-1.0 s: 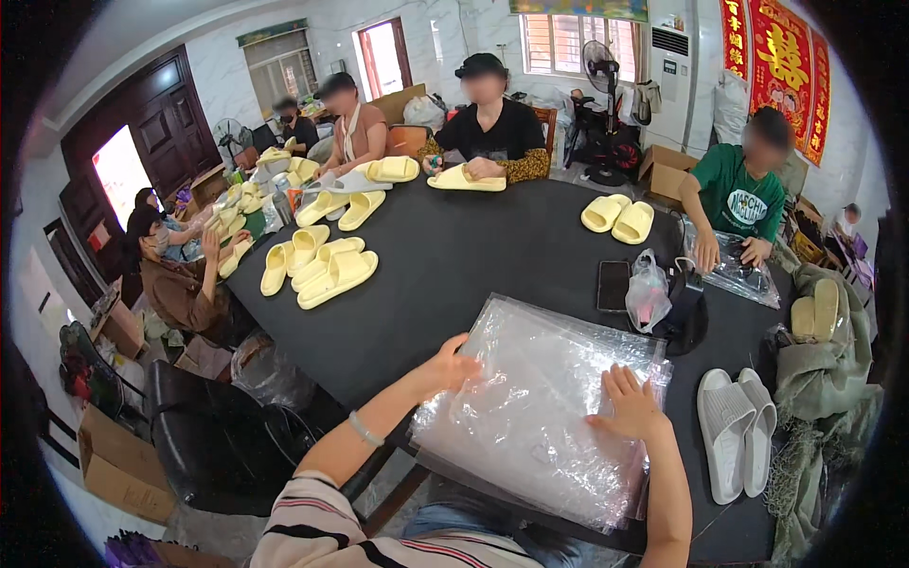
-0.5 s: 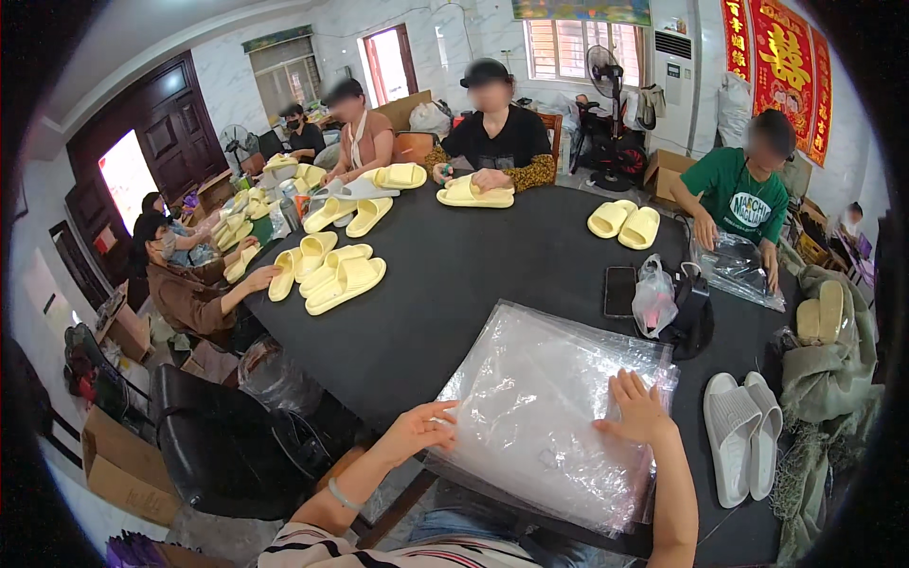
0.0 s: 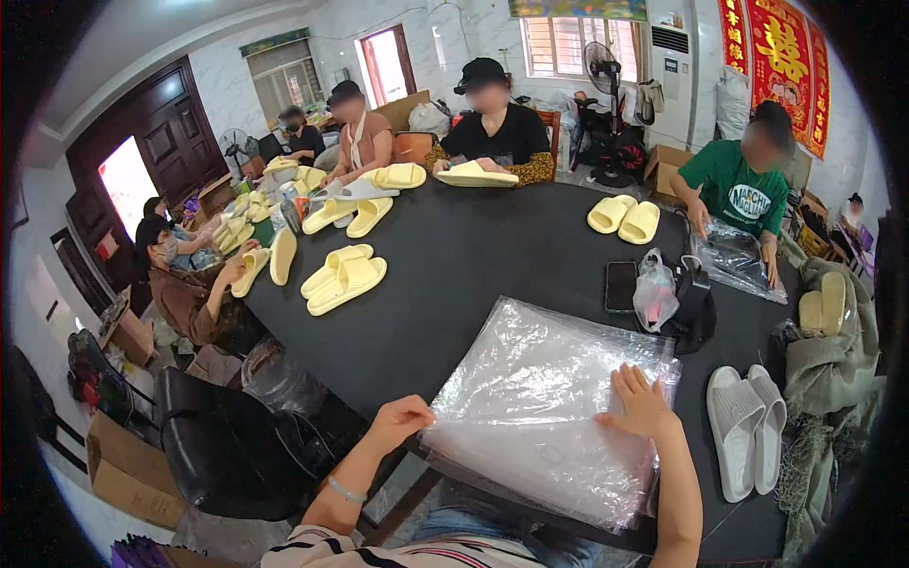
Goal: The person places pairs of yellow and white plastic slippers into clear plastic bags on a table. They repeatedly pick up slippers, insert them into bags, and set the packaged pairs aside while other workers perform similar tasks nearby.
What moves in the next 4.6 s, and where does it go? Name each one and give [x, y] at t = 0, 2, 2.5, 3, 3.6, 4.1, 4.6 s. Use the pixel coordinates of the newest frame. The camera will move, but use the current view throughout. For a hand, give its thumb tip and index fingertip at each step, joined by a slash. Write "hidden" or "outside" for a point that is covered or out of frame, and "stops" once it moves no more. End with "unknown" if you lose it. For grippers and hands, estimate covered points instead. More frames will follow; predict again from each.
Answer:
pair of white slippers: [746, 427] [745, 428] [744, 413] [565, 383] [557, 384] [557, 386] [407, 333]
left hand: [431, 421]/[433, 418] [524, 401]/[521, 361] [522, 401]/[518, 360] [506, 381]/[508, 359] [489, 365]/[485, 339] [571, 390]/[562, 368] [399, 330]/[407, 322]

